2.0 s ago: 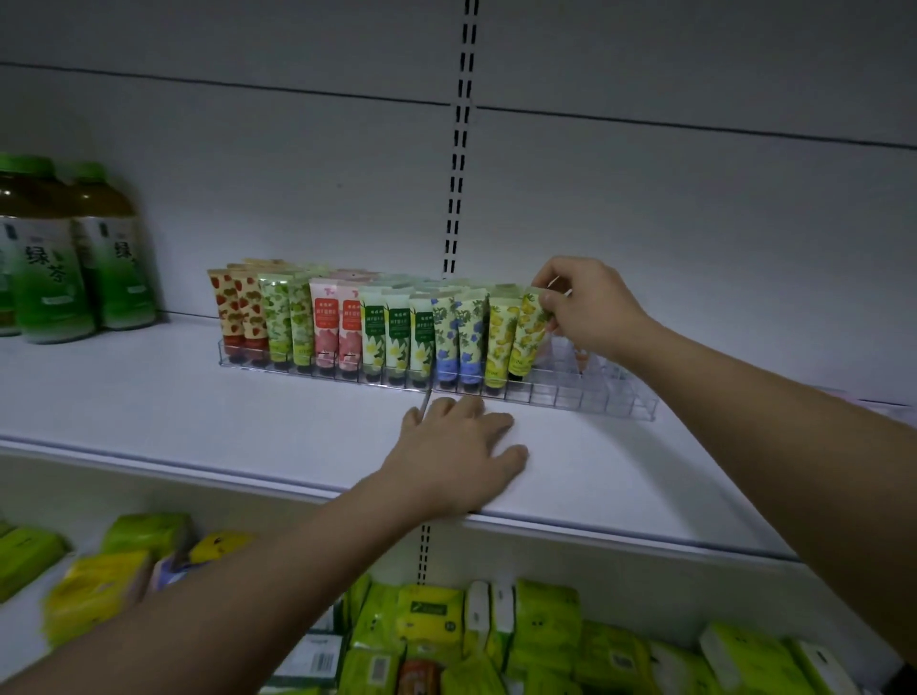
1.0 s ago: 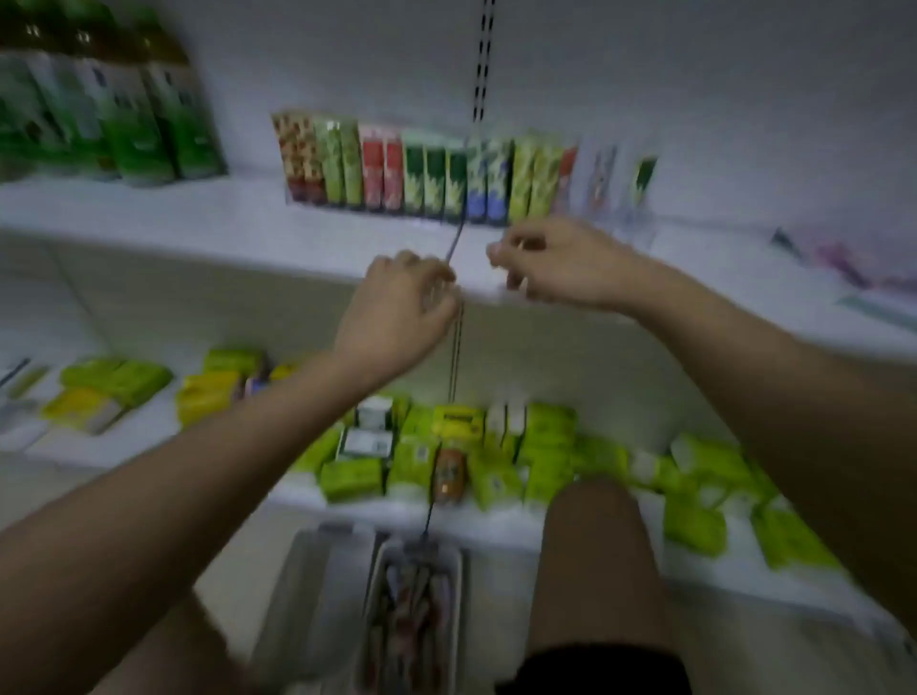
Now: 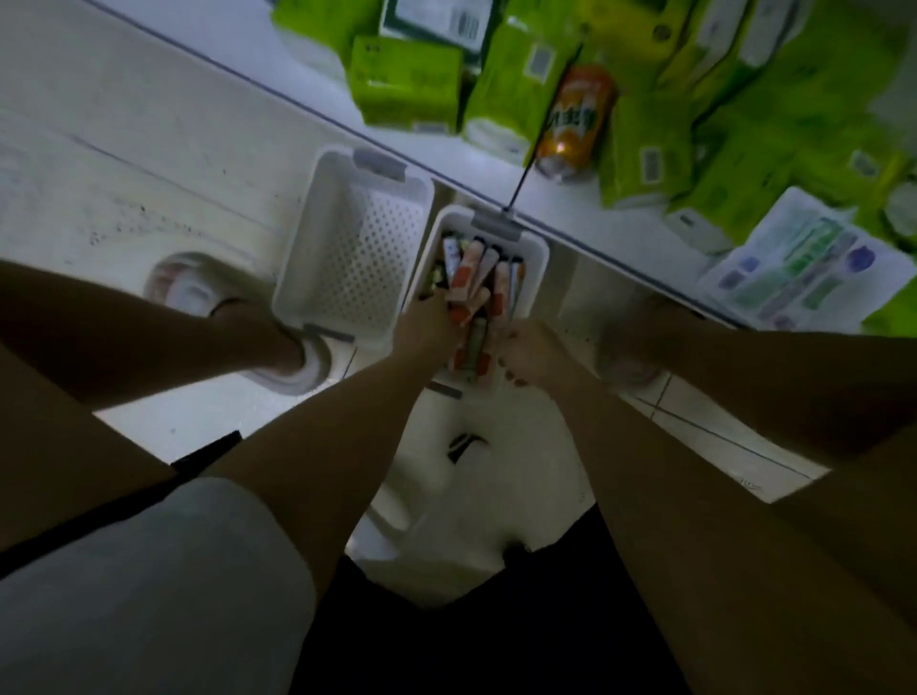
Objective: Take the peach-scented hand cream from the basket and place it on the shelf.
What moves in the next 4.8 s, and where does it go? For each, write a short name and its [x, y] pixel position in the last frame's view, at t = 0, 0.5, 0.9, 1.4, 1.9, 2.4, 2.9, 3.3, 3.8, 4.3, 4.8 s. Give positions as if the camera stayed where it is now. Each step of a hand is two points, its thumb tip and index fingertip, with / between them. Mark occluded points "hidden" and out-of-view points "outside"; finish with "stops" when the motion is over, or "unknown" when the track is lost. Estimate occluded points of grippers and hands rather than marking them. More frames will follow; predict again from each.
pink peach hand cream tube: [467, 307] [455, 307] [436, 314] [446, 317] [459, 221] hidden hidden hidden hidden hidden hidden
pink peach hand cream tube: [466, 271] [466, 271] [469, 274] [475, 273] [548, 215] hidden hidden hidden hidden hidden hidden
left hand: [484, 297]/[463, 305] [441, 305]/[435, 303] [413, 301]/[417, 299] [424, 300]/[426, 302] [447, 156]/[454, 168] unknown
right hand: [497, 338]/[496, 356] [493, 298]/[484, 310] [455, 285]/[492, 270] [486, 272]/[490, 282] [583, 190]/[582, 193] unknown

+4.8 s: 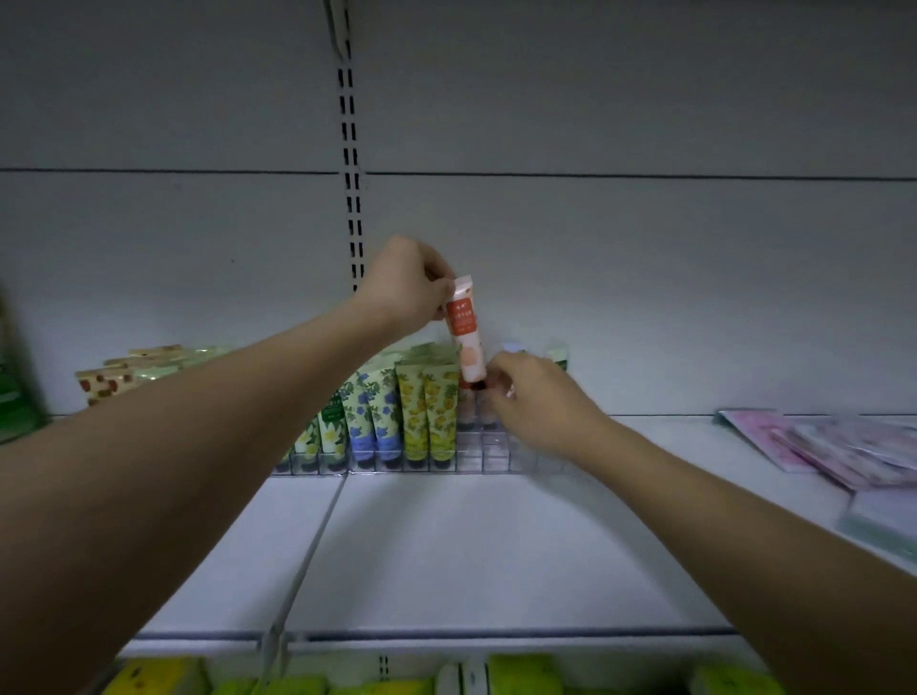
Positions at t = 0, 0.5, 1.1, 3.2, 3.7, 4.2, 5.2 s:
pink peach hand cream tube: [466, 332] [476, 371] [480, 395] hidden hidden hidden [439, 536]
left hand: [449, 281]/[454, 284] [463, 321]/[467, 321] [456, 346]/[450, 349] unknown
right hand: [494, 387]/[481, 383] [472, 516]/[471, 477] [474, 515]/[471, 476] outside outside outside outside

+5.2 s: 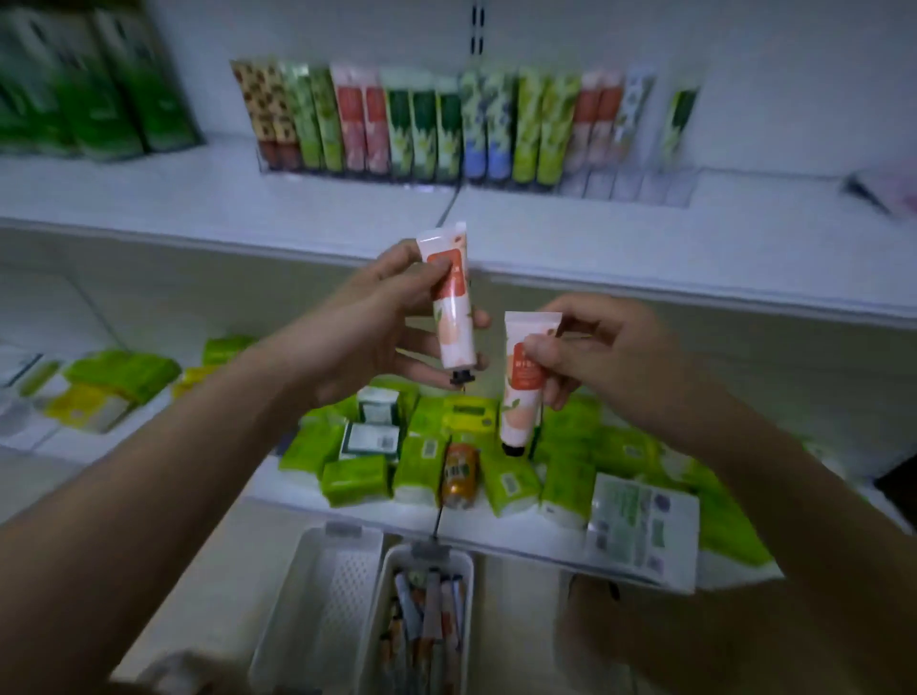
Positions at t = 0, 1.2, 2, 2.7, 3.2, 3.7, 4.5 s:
pink peach hand cream tube: [451, 302] [628, 5] [616, 2] [607, 83] [597, 101] stops
pink peach hand cream tube: [524, 381] [627, 71] [617, 99] stops
left hand: [452, 259]/[463, 271] outside outside [605, 25]/[607, 28] [612, 52]/[600, 36] [533, 157]/[529, 152] [385, 588]/[387, 597]
right hand: [525, 349]/[523, 343] [649, 6]/[640, 9] [640, 74]/[624, 66] [577, 199]/[572, 182] [580, 202]/[572, 187] [593, 146]/[584, 155] [433, 576]/[433, 594]

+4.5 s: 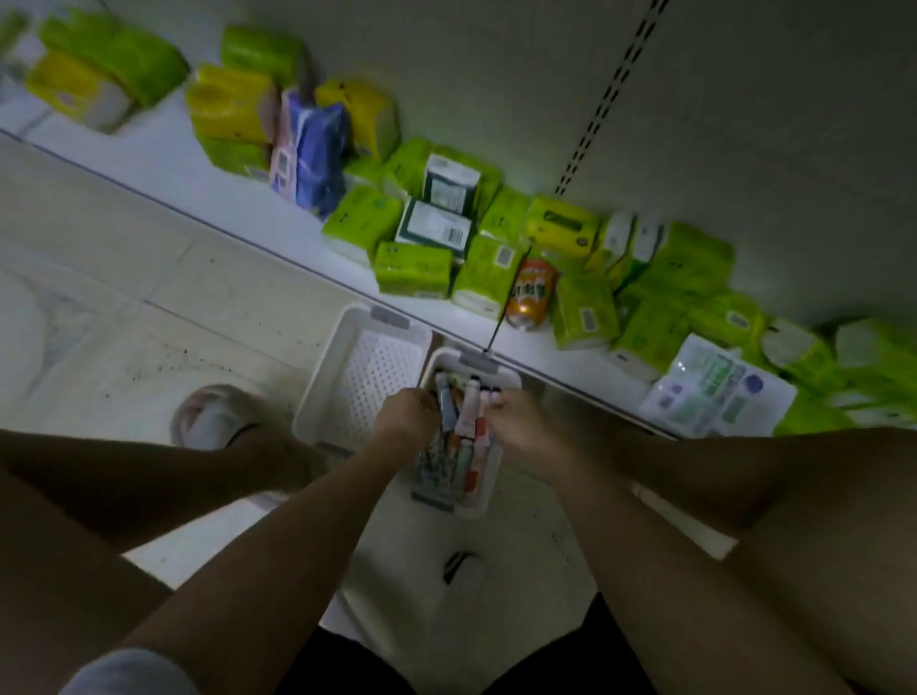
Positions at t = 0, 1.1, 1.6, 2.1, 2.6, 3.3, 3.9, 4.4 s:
pink peach hand cream tube: [467, 413] [473, 405] [421, 396] [436, 353] [562, 214] hidden outside outside
pink peach hand cream tube: [483, 417] [483, 417] [479, 410] [500, 405] [597, 318] outside outside outside
left hand: [434, 409]/[433, 416] [479, 417]/[469, 422] [417, 397]/[414, 413] [438, 327]/[436, 333] [613, 158]/[598, 180] unknown
right hand: [490, 413]/[487, 431] [495, 445]/[485, 446] [469, 397]/[476, 403] [496, 402]/[517, 407] [625, 319]/[646, 313] unknown

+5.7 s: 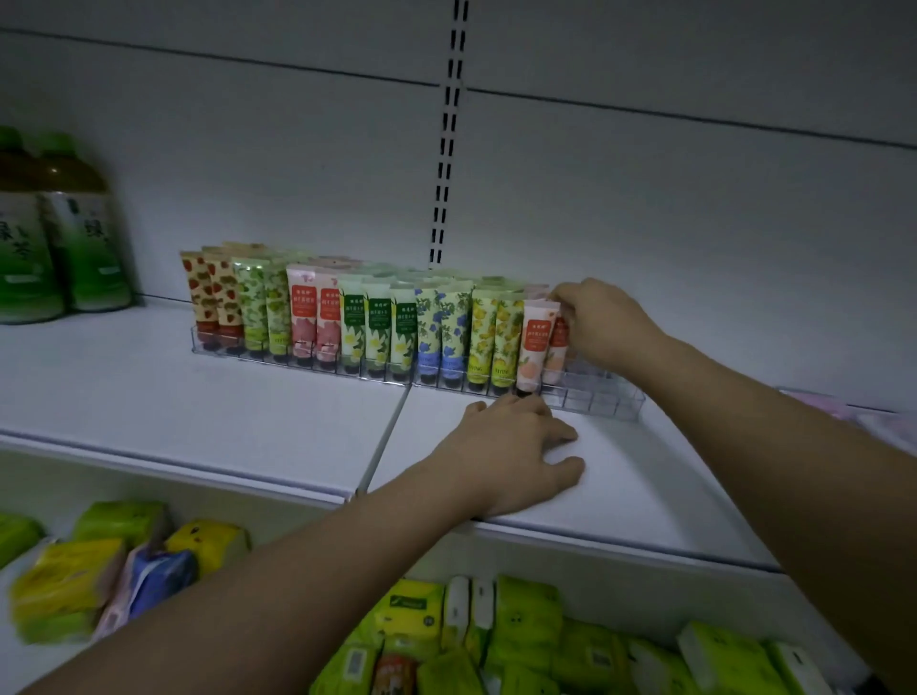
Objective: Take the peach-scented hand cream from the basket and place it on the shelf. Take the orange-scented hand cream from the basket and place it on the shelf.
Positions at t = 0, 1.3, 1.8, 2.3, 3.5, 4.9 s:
pink peach hand cream tube: [557, 347] hidden hidden hidden hidden [611, 350]
pink peach hand cream tube: outside outside outside outside outside [552, 383]
blue and orange hand cream tube: hidden hidden hidden hidden outside [694, 318]
left hand: [582, 457]/[576, 427] outside unknown
right hand: [567, 309]/[552, 303] outside outside outside outside [715, 287]/[737, 267]

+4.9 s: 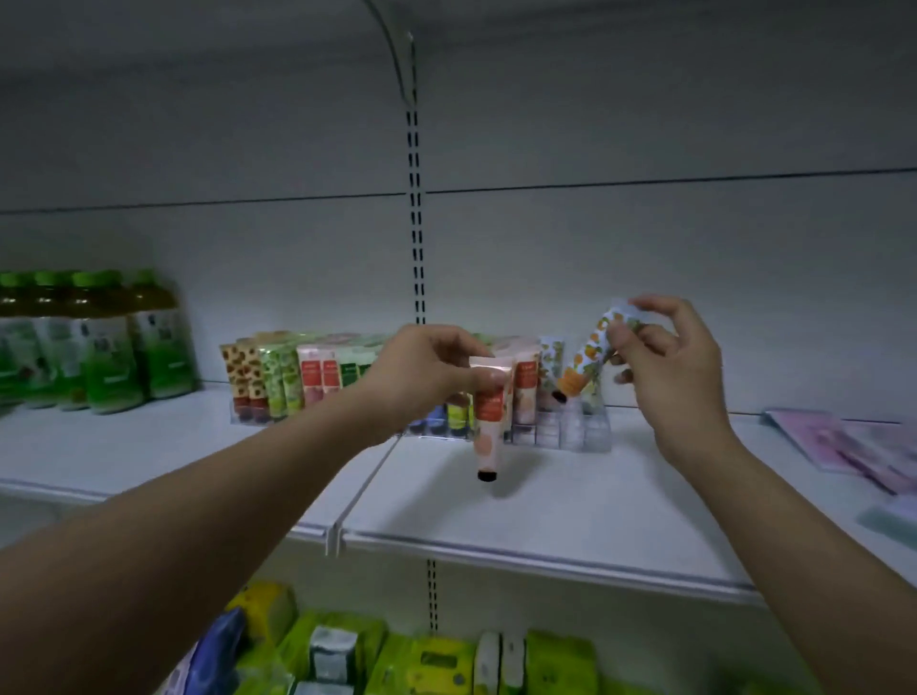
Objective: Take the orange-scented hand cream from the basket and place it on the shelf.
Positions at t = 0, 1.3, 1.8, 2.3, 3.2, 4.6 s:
pink peach hand cream tube: [489, 417] [527, 393] stops
blue and orange hand cream tube: [593, 353] [567, 366] stops
left hand: [497, 382]/[490, 370] [533, 351]/[540, 347] [529, 346]/[531, 329] [303, 576]/[317, 591] outside outside
right hand: [613, 325]/[628, 307] [575, 333]/[564, 330] [585, 317]/[579, 315] [384, 510]/[373, 538] outside outside

